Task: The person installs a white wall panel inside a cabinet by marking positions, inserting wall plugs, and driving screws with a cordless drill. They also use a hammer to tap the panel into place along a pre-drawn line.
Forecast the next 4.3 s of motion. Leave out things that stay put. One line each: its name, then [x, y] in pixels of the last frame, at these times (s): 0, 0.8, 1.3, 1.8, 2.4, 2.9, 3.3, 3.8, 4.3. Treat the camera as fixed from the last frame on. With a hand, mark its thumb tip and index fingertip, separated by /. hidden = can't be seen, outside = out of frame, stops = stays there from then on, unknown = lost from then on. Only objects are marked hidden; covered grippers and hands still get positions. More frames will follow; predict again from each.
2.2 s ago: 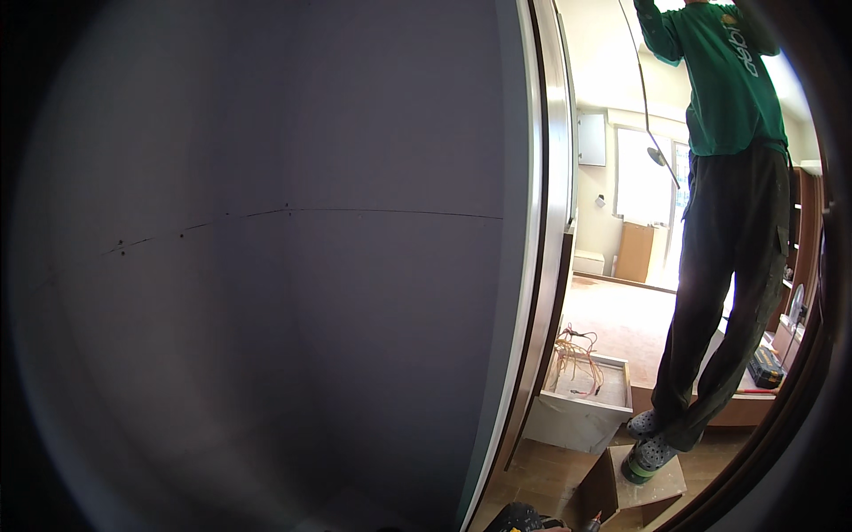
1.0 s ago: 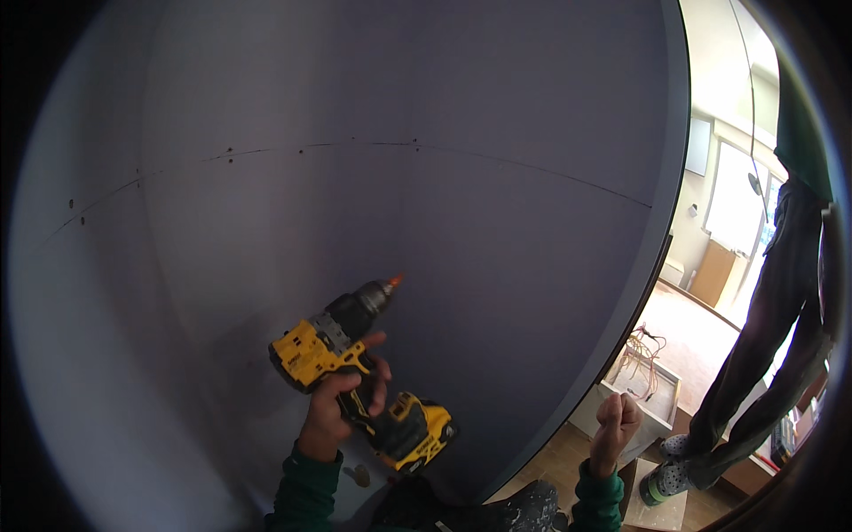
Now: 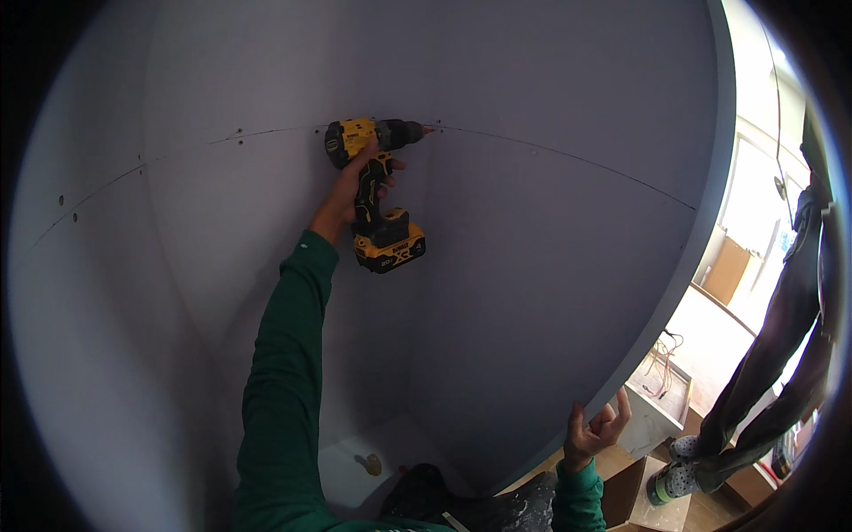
yellow and black cordless drill: [374, 186] [377, 183] [377, 185] [375, 177] [372, 175] [362, 174] [329, 326] outside outside
left hand: [373, 138]/[393, 149] [378, 135]/[397, 147] [379, 125]/[396, 145] [389, 129]/[389, 141] [390, 137]/[387, 143] [376, 146]/[384, 142] [298, 299]/[332, 261] outside/[624, 492] outside
right hand: [577, 401]/[623, 384] [575, 406]/[624, 388] [576, 409]/[622, 392] [578, 408]/[625, 395] [577, 417]/[622, 403] [563, 412]/[608, 388] [589, 472]/[584, 424] outside/[617, 518] outside

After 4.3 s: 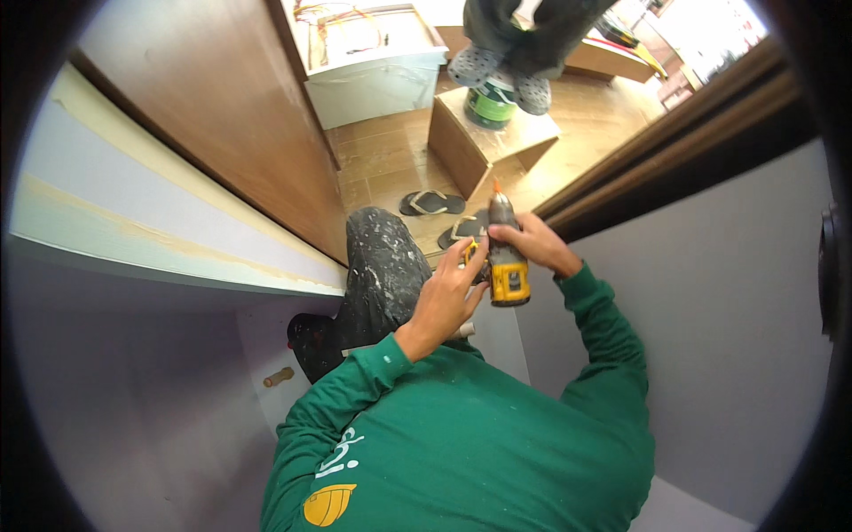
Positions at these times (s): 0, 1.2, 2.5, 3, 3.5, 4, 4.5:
yellow and black cordless drill: [501, 263] [482, 293] hidden hidden hidden hidden hidden
left hand: [483, 289]/[479, 236] [387, 298]/[378, 279] [349, 341]/[343, 336] unknown
right hand: [492, 230]/[492, 237] [473, 276]/[477, 276] [450, 220]/[369, 235] [266, 303]/[262, 209] [264, 284]/[265, 205] [265, 292]/[264, 214] [266, 286]/[267, 215]

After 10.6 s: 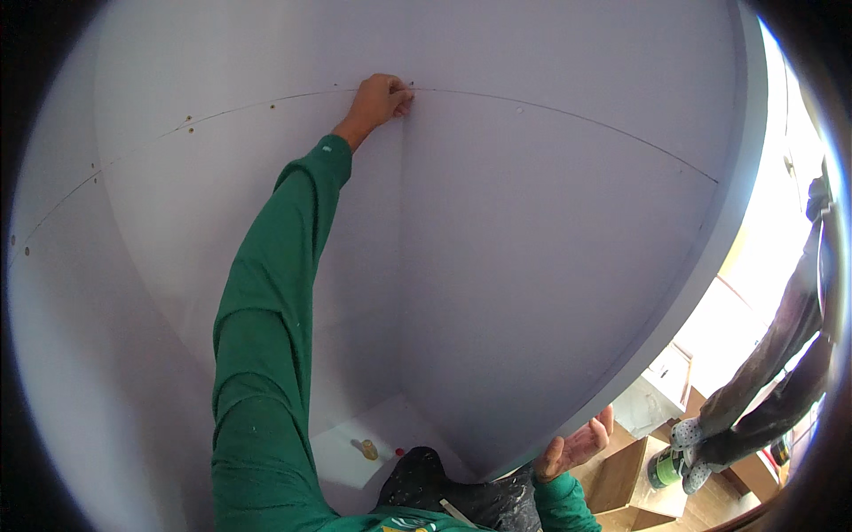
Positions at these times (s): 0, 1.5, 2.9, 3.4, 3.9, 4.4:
small white wall plug: hidden hidden hidden hidden [293, 104] [304, 78]
left hand: [413, 92]/[411, 96] [302, 409]/[300, 407] [363, 470]/[362, 474] [313, 381]/[312, 381] [293, 113]/[294, 98] [302, 84]/[301, 65]
right hand: [558, 437]/[596, 421] [566, 457]/[587, 433] [525, 505]/[524, 506] [528, 494]/[523, 492] [527, 484]/[525, 482] [524, 484]/[523, 482]

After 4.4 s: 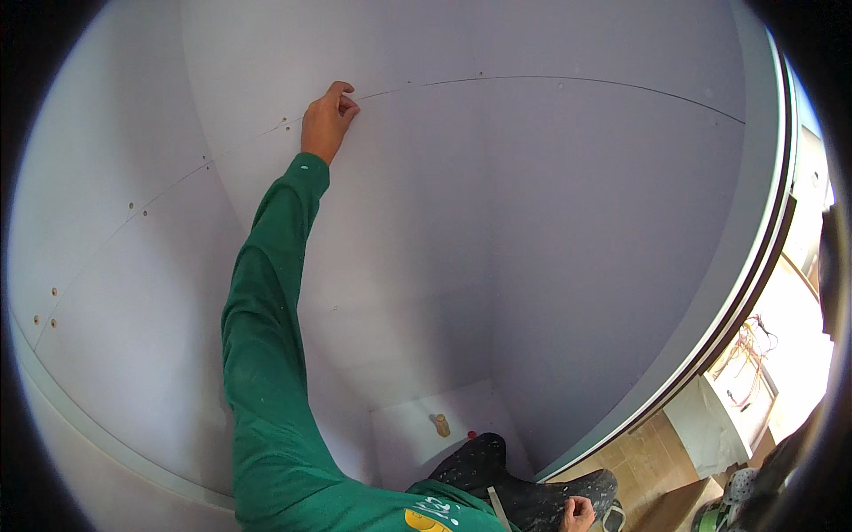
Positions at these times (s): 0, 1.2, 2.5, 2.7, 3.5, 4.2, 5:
metal file with wooden handle: [499, 509] [499, 509] [499, 509] [499, 509] [499, 509] [495, 501] [476, 215]
left hand: [356, 108]/[351, 91] [349, 107]/[324, 79] [349, 109]/[332, 90] [352, 109]/[334, 91] [352, 108]/[339, 90] [358, 130]/[359, 112] [370, 135]/[363, 111]
right hand: [572, 500]/[572, 498] [573, 499]/[574, 497] [568, 501]/[570, 499] [534, 520]/[538, 517] outside/[528, 518] outside/[506, 519] [430, 182]/[430, 178]

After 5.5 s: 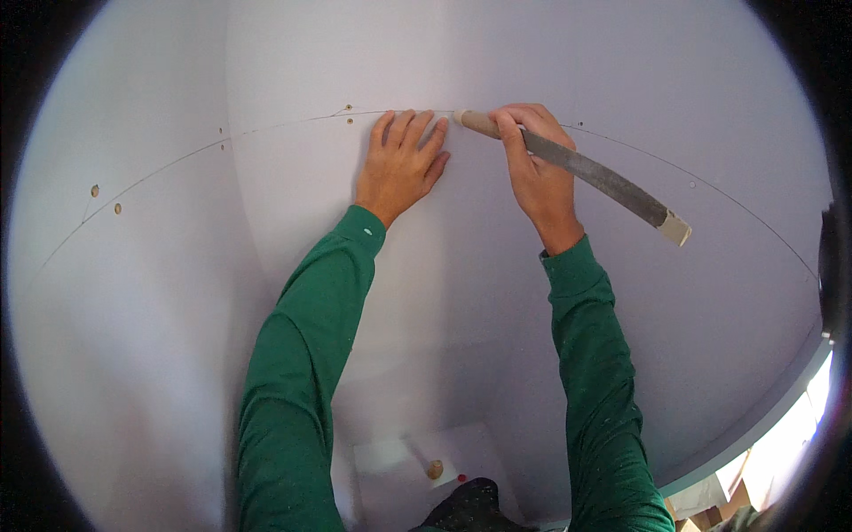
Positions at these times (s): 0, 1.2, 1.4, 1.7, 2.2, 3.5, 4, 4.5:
left hand: [443, 154]/[445, 122] [443, 113]/[404, 83] [445, 114]/[406, 83] [442, 115]/[405, 84] [444, 114]/[406, 83] [437, 122]/[405, 88] [438, 121]/[406, 85] [418, 128]/[400, 88]
right hand: [503, 116]/[493, 118] [480, 118]/[475, 117] [485, 117]/[479, 118] [488, 116]/[483, 118] [486, 111]/[480, 113] [486, 112]/[479, 113] [481, 114]/[473, 113] [477, 113]/[470, 112]

